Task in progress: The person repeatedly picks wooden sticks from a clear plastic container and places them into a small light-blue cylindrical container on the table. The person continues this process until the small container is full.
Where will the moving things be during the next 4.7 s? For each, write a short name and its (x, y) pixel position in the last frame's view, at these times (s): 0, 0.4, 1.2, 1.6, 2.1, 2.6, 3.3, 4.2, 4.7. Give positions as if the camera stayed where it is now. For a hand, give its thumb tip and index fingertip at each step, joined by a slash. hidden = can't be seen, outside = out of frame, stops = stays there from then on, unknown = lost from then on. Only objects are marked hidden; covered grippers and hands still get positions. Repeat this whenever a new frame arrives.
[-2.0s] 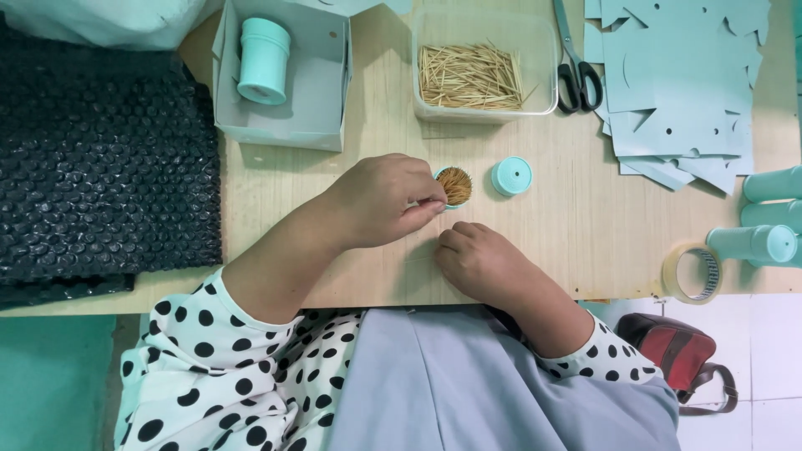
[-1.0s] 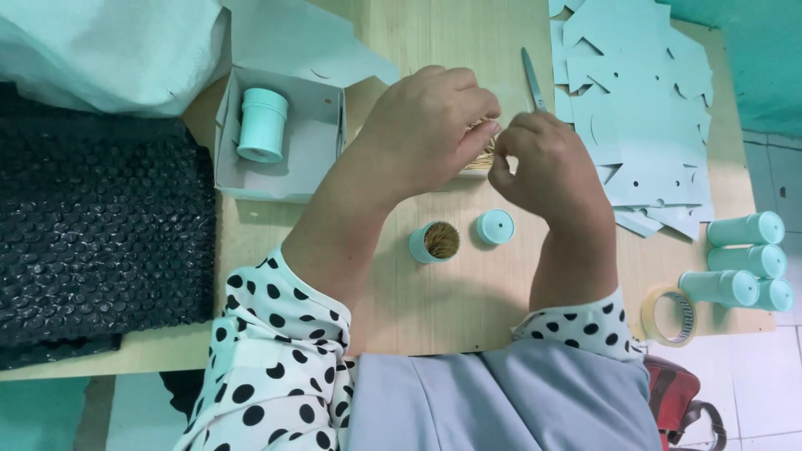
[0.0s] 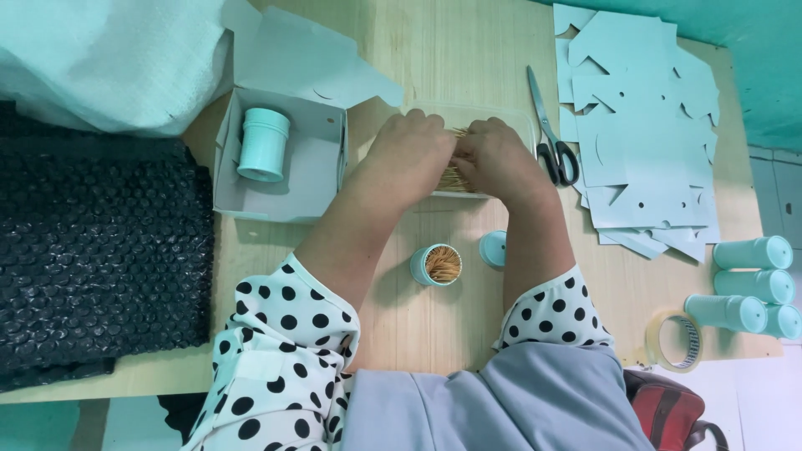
bunch of wooden toothpicks: hidden hidden hidden (493, 142) (493, 127) (495, 127) (478, 244) (434, 276) hidden
left hand: (426, 144)/(424, 164) (450, 142)/(443, 159) (449, 145)/(442, 160) (481, 146)/(477, 163) (492, 146)/(493, 148) (496, 146)/(496, 146) (491, 253)/(476, 260) (421, 264)/(434, 265) (419, 271)/(436, 268)
right hand: (453, 162)/(459, 157) (488, 154)/(496, 154) (505, 153)/(505, 131) (516, 134)/(506, 122) (456, 166)/(497, 96) (508, 141)/(531, 86) (491, 239)/(487, 231) (434, 280)/(432, 275) (465, 277)/(459, 270)

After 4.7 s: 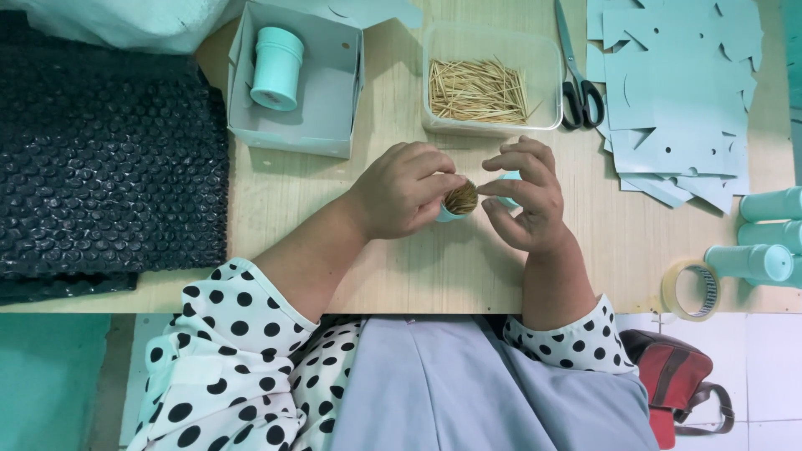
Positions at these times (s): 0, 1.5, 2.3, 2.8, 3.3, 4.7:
bunch of wooden toothpicks: hidden hidden hidden hidden (503, 43) (470, 180)
left hand: (439, 187)/(457, 184) (462, 55)/(457, 78) (480, 50)/(462, 75) (475, 55)/(461, 81) (498, 49)/(506, 45) (476, 186)/(472, 182)
right hand: (486, 196)/(480, 190) (485, 97)/(483, 88) (504, 76)/(507, 72) (516, 67)/(522, 70) (503, 64)/(516, 43) (477, 176)/(477, 175)

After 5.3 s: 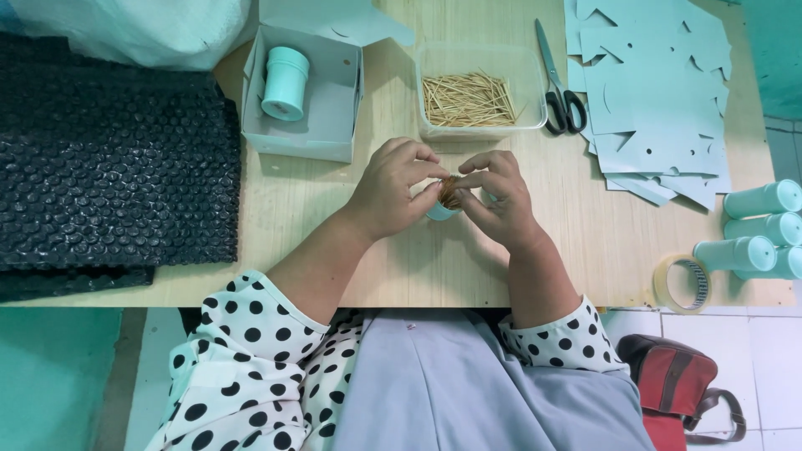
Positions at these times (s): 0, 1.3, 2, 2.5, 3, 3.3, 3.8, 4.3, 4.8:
bunch of wooden toothpicks: hidden hidden hidden hidden hidden hidden (481, 45) (485, 58) (495, 65)
left hand: (439, 183)/(445, 179) (422, 160)/(434, 159) (429, 159)/(433, 162) (446, 119)/(452, 124) (453, 65)/(458, 66) (458, 63)/(462, 62) (482, 50)/(486, 50) (490, 67)/(489, 72) (495, 75)/(499, 77)
right hand: (457, 187)/(455, 185) (426, 236)/(433, 163) (455, 98)/(454, 94) (459, 107)/(459, 100) (473, 101)/(480, 100) (497, 90)/(500, 86) (477, 68)/(480, 69) (470, 108)/(494, 5) (492, 77)/(516, 17)

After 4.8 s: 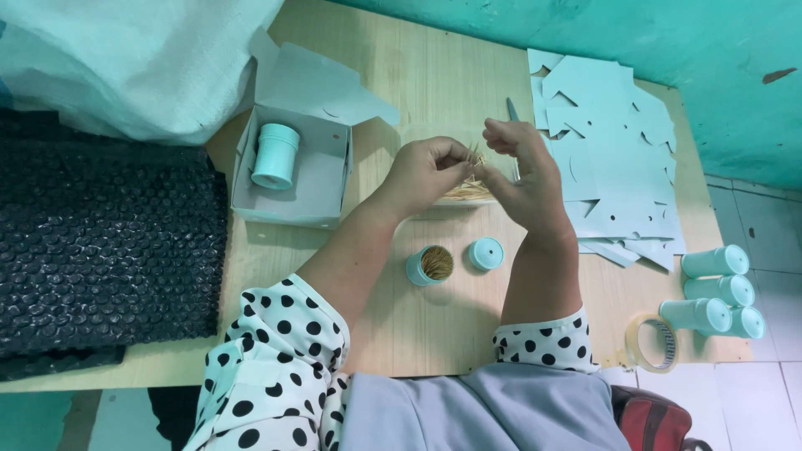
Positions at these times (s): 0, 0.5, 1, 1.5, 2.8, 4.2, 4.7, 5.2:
bunch of wooden toothpicks: (472, 157) (460, 239) (431, 262) hidden hidden hidden hidden hidden
left hand: (472, 166)/(476, 167) (455, 249)/(461, 249) (429, 244)/(435, 243) (424, 254)/(437, 261) (433, 271)/(437, 269) (434, 154)/(447, 155) (459, 156)/(449, 114) (463, 155)/(466, 160)
right hand: (470, 168)/(490, 120) (464, 236)/(468, 235) (436, 256)/(438, 255) (454, 256)/(450, 253) (444, 257)/(440, 256) (464, 175)/(462, 171) (479, 165)/(479, 165) (467, 167)/(463, 164)

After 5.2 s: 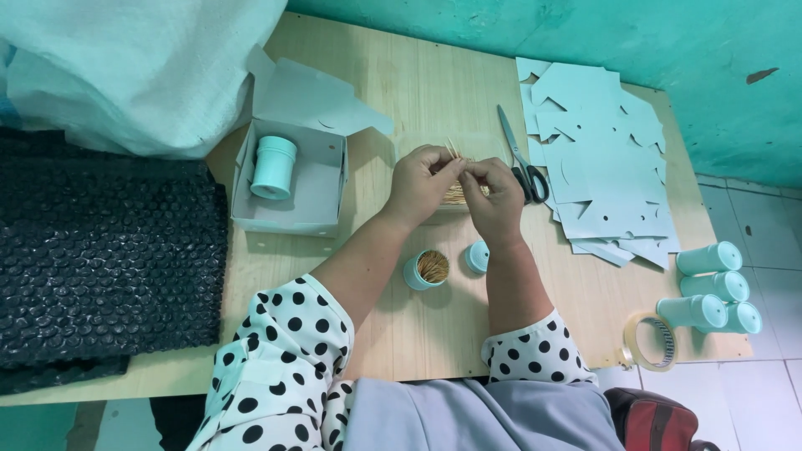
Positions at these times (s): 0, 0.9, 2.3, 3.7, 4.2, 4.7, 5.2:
bunch of wooden toothpicks: (456, 155) (460, 159) (455, 255) (427, 266) hidden hidden hidden
left hand: (459, 160)/(463, 165) (464, 165)/(464, 174) (448, 266)/(451, 271) (415, 242)/(424, 246) (419, 253)/(426, 257) (416, 253)/(421, 263) (410, 252)/(420, 263)
right hand: (463, 171)/(459, 168) (466, 182)/(471, 174) (462, 250)/(458, 237) (425, 263)/(431, 264) (443, 255)/(442, 251) (430, 258)/(433, 257) (438, 253)/(439, 253)

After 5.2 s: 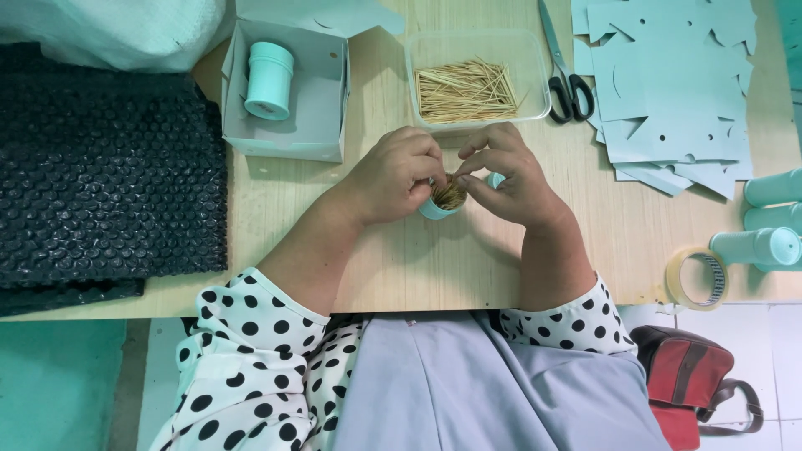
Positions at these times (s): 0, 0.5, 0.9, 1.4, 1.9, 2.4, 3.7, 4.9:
bunch of wooden toothpicks: hidden hidden hidden hidden hidden (495, 38) (493, 29) (503, 54)
left hand: (427, 175)/(438, 188) (429, 173)/(440, 186) (454, 82)/(464, 93) (441, 85)/(437, 103) (441, 66)/(445, 80) (464, 5)/outside (494, 25)/(500, 33) (507, 61)/(503, 72)
right hand: (458, 176)/(459, 175) (450, 178)/(451, 177) (482, 91)/(482, 84) (469, 111)/(468, 101) (478, 98)/(478, 92) (504, 54)/(501, 50) (487, 54)/(489, 58) (481, 111)/outside

